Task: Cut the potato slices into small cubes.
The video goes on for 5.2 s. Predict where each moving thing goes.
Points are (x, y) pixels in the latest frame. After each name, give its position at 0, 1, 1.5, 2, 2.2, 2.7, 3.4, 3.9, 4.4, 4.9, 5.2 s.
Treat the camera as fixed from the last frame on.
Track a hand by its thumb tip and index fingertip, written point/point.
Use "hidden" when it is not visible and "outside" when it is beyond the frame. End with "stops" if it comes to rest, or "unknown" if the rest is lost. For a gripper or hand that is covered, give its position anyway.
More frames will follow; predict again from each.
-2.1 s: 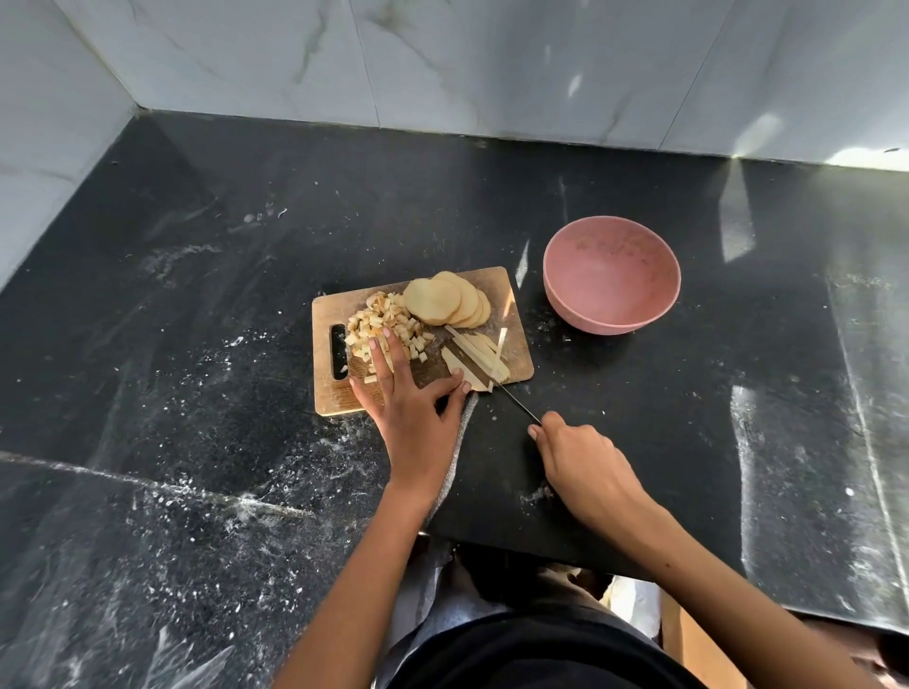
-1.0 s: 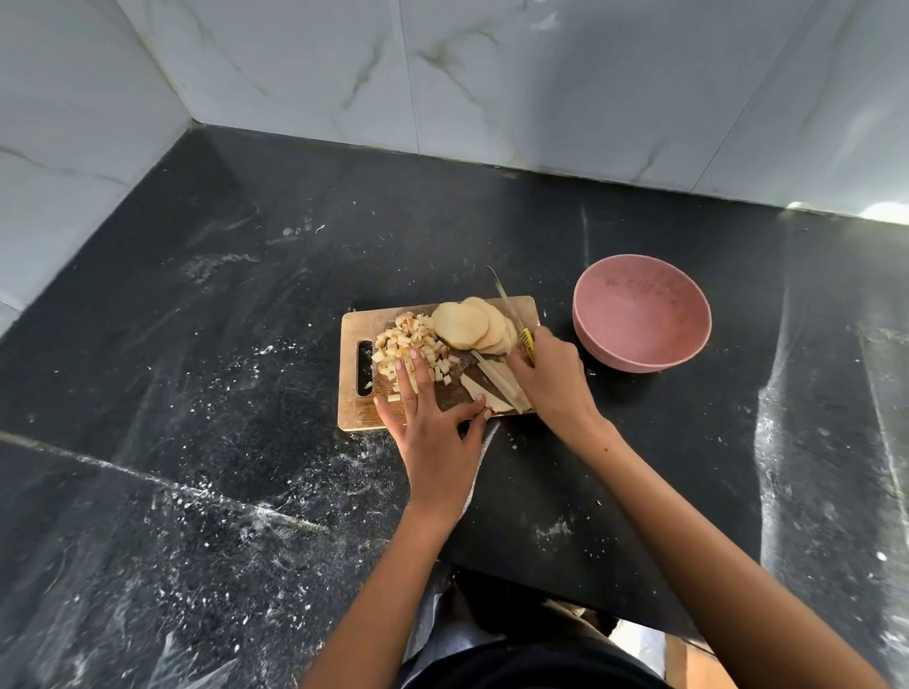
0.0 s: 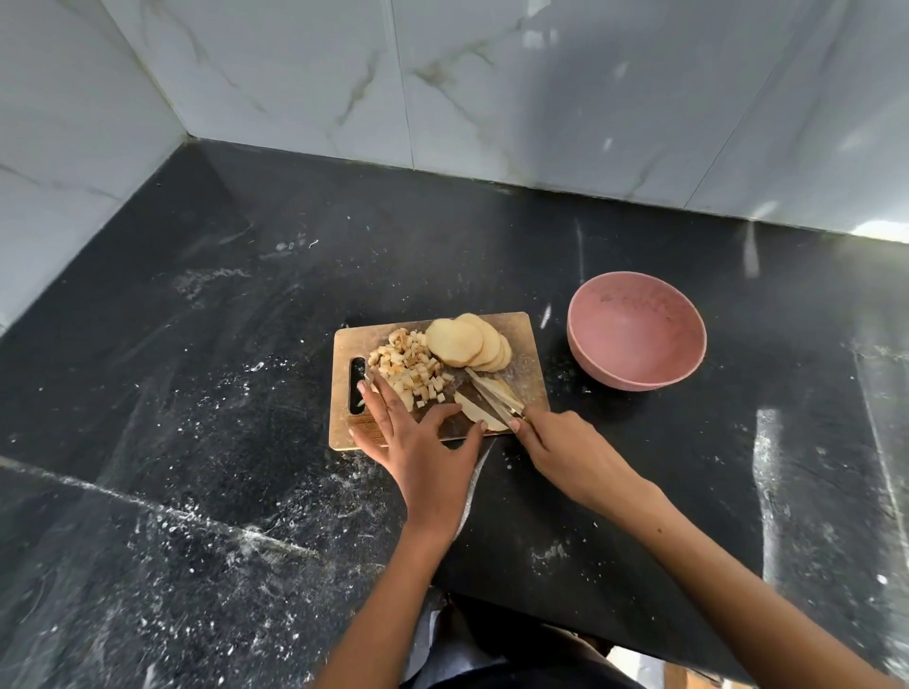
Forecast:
yellow-handled knife: (513, 415) (508, 432) (527, 465) (537, 465) (541, 474) (585, 433) (587, 438) (563, 422) (552, 415) (540, 418) (532, 416)
bunch of potato strips: (489, 401) (494, 402) (495, 404) (497, 405) (496, 404) (503, 411) (507, 404) (494, 399) (504, 397) stops
left hand: (482, 422)/(463, 412) (474, 410)/(467, 419) (473, 409)/(469, 421) (475, 406)/(469, 423) (473, 408)/(468, 423) (478, 423)/(509, 402) (502, 414)/(506, 406) (472, 402)/(475, 393) (508, 422)/(506, 399) (503, 421)/(501, 398) (507, 414)/(508, 394)
right hand: (511, 417)/(525, 436) (524, 455)/(524, 438) (540, 485)/(548, 495) (545, 483)/(562, 500) (548, 491)/(568, 508) (574, 440)/(597, 470) (576, 443)/(596, 470) (552, 423)/(572, 453) (546, 422)/(555, 442) (535, 422)/(543, 429) (531, 430)/(542, 426)

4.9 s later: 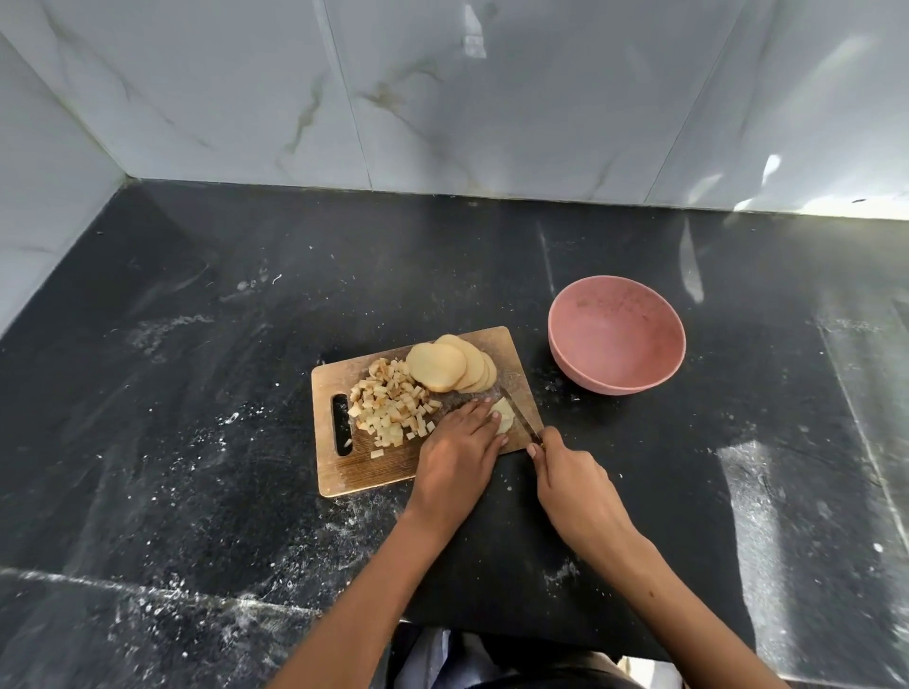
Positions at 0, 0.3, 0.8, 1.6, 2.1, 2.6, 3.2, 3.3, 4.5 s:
yellow-handled knife: (534, 436) (526, 434) (539, 462) (526, 443) (538, 475) (525, 449) (519, 454) (522, 465) (511, 454)
right hand: (530, 441)/(539, 446) (527, 448)/(536, 442) (543, 486)/(556, 505) (523, 450)/(532, 455) (541, 495)/(552, 517) (521, 453)/(528, 472) (522, 470)/(526, 474) (524, 484)/(532, 497) (513, 469)/(518, 469)

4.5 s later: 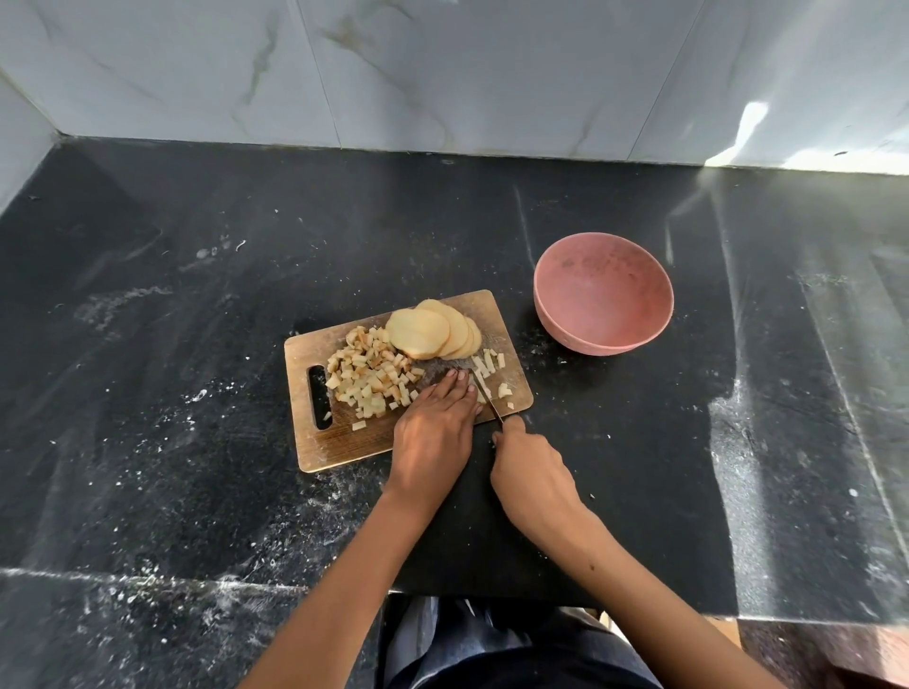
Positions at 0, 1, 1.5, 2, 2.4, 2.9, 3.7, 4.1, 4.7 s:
yellow-handled knife: (498, 419) (501, 412) (488, 414) (511, 439) (494, 419) (480, 407) (503, 416) (477, 406) (502, 433)
left hand: (467, 409)/(469, 392) (459, 409)/(459, 388) (469, 416)/(464, 398) (462, 412)/(461, 397) (451, 413)/(452, 396) (454, 405)/(451, 399) (451, 409)/(454, 395) (449, 408)/(451, 401) (457, 408)/(455, 403)
right hand: (501, 434)/(505, 434) (498, 420)/(507, 441) (489, 428)/(495, 428) (517, 459)/(532, 479) (490, 428)/(499, 445) (479, 418)/(486, 421) (500, 425)/(510, 440) (480, 414)/(486, 419) (505, 449)/(517, 468)

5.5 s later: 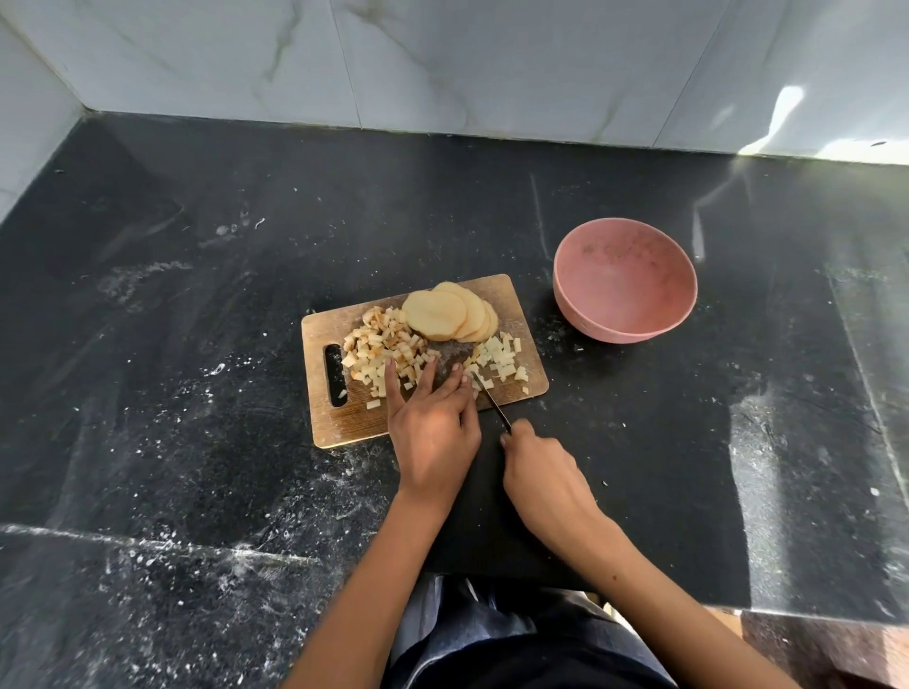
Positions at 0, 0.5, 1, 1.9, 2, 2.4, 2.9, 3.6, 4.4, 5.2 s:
yellow-handled knife: (503, 419) (521, 407) (490, 404) (510, 407) (501, 404) (489, 408) (499, 417) (521, 405) (500, 421) (534, 370)
left hand: (468, 391)/(471, 390) (470, 391)/(472, 388) (462, 395)/(464, 390) (460, 391)/(440, 341) (455, 395)/(430, 337) (456, 393)/(454, 404) (457, 391)/(453, 401) (472, 389)/(470, 381) (464, 387)/(462, 391) (445, 371)/(438, 332)
right hand: (506, 431)/(513, 444) (520, 419)/(532, 438) (489, 411)/(496, 421) (507, 412)/(517, 434) (494, 411)/(506, 434) (489, 416)/(497, 420) (500, 427)/(510, 437) (518, 412)/(529, 444) (503, 438)/(516, 451) (542, 372)/(555, 383)

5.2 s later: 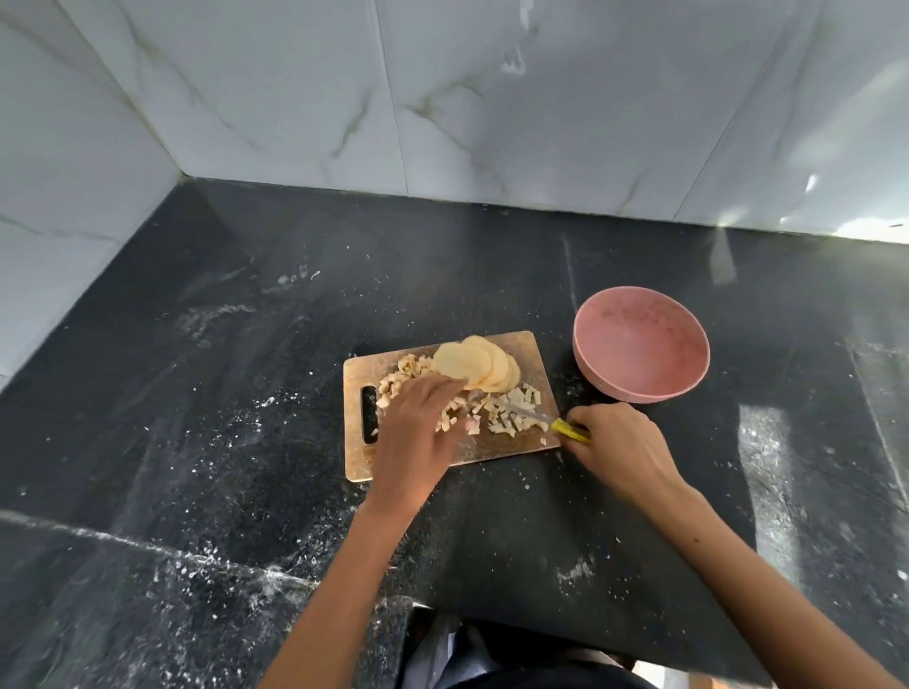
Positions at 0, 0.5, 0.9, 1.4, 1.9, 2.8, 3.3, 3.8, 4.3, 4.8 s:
yellow-handled knife: (551, 423) (564, 410) (532, 392) (549, 372) (533, 385) (488, 395) (532, 383) (525, 332) (588, 377) (581, 419)
bunch of potato strips: (511, 411) (512, 411) (505, 410) (487, 413) (469, 418) (453, 416) (462, 396) stops
round potato slices: (462, 362) (462, 362) (462, 362) (462, 362) (462, 362) (462, 362) (464, 362) (476, 357) (518, 388) (525, 413)
left hand: (469, 418)/(464, 382) (463, 417)/(459, 401) (462, 440)/(459, 416) (465, 430)/(467, 421) (445, 430)/(446, 417) (438, 404)/(441, 390) (461, 396)/(463, 380) (447, 351)/(444, 349) (506, 360)/(501, 360) (540, 417)/(524, 364)
right hand: (559, 425)/(571, 437) (560, 414)/(576, 433) (540, 421)/(530, 418) (550, 405)/(530, 395) (525, 417)/(502, 409) (503, 421)/(489, 425) (491, 412)/(500, 407) (492, 367)/(505, 364) (549, 395)/(575, 413) (573, 422)/(573, 449)

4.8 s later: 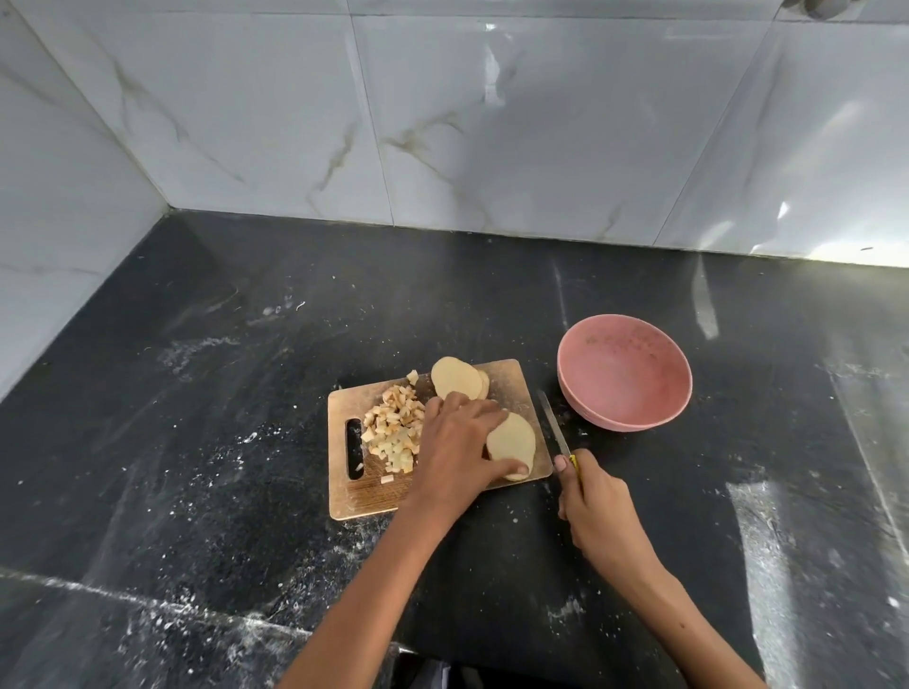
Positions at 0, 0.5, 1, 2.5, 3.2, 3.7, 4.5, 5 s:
yellow-handled knife: (567, 450) (548, 460) (553, 477) (541, 451) (562, 494) (539, 447) (552, 439) (535, 412)
left hand: (526, 449)/(509, 395) (524, 479)/(507, 437) (522, 482)/(502, 442) (509, 475)/(496, 449) (508, 474)/(498, 454) (504, 479)/(497, 462) stops
right hand: (558, 455)/(559, 481) (552, 475)/(554, 482) (568, 512)/(567, 514) (542, 461)/(547, 466) (569, 510)/(580, 527) (541, 460)/(546, 455) (541, 449)/(553, 460) (535, 431)/(542, 435)

